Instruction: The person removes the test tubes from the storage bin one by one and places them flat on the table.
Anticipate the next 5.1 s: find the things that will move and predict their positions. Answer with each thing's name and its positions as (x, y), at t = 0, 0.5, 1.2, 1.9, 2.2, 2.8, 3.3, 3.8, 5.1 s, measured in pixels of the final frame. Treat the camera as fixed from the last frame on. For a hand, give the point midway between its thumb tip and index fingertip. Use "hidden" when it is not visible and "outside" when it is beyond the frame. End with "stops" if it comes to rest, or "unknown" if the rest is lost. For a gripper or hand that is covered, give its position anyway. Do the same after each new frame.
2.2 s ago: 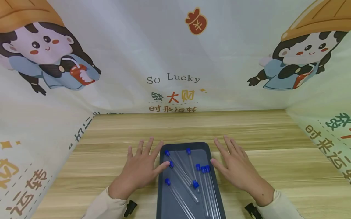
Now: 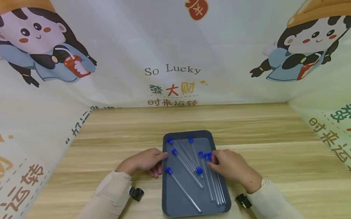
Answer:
clear test tube with blue cap: (217, 180) (216, 181) (215, 183) (214, 169) (214, 159) (222, 145) (226, 144) (226, 149) (225, 158)
right hand: (206, 161) (204, 164) (204, 168) (205, 156) (206, 147) (211, 136) (216, 132) (216, 137) (214, 146)

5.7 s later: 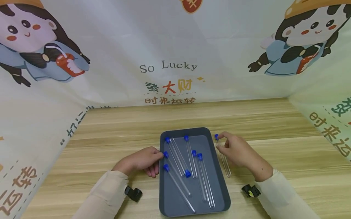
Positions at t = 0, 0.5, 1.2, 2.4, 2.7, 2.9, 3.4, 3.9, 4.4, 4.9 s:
clear test tube with blue cap: (207, 181) (207, 181) (207, 181) (207, 181) (205, 182) (204, 183) (204, 184) (204, 184) (205, 181) (204, 174)
right hand: (210, 140) (201, 148) (195, 161) (197, 170) (197, 170) (196, 171) (197, 174) (197, 177) (197, 173) (196, 168)

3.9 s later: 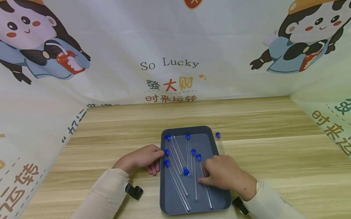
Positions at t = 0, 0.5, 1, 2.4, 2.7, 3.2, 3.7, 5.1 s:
clear test tube with blue cap: (205, 182) (206, 179) (205, 172) (219, 146) (223, 147) (228, 150) (229, 151) (230, 155)
right hand: (198, 175) (198, 172) (197, 166) (212, 143) (216, 143) (219, 145) (221, 146) (221, 147)

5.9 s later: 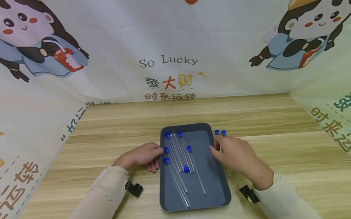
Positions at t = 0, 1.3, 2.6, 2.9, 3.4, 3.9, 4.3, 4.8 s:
clear test tube with blue cap: (197, 172) (197, 172) (198, 173) (198, 175) (200, 174) (204, 165) (211, 157) (228, 146)
right hand: (207, 148) (191, 169) (195, 174) (194, 176) (197, 175) (202, 166) (209, 159) (222, 148)

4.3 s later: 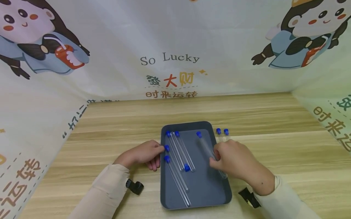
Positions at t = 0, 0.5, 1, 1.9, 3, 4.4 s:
clear test tube with blue cap: (212, 156) (229, 145) (237, 145) (235, 149) stops
right hand: (210, 157) (223, 147) (231, 146) (229, 149) (227, 146) (191, 145)

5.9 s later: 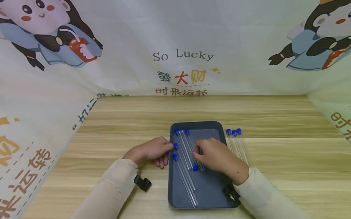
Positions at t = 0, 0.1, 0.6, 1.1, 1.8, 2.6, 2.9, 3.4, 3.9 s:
clear test tube with blue cap: (195, 151) (195, 151) (195, 151) (196, 152) (197, 155) (201, 146) (208, 139) (227, 134) (239, 138)
right hand: (190, 152) (190, 153) (192, 156) (194, 157) (196, 160) (202, 154) (208, 148) (224, 143) (235, 145)

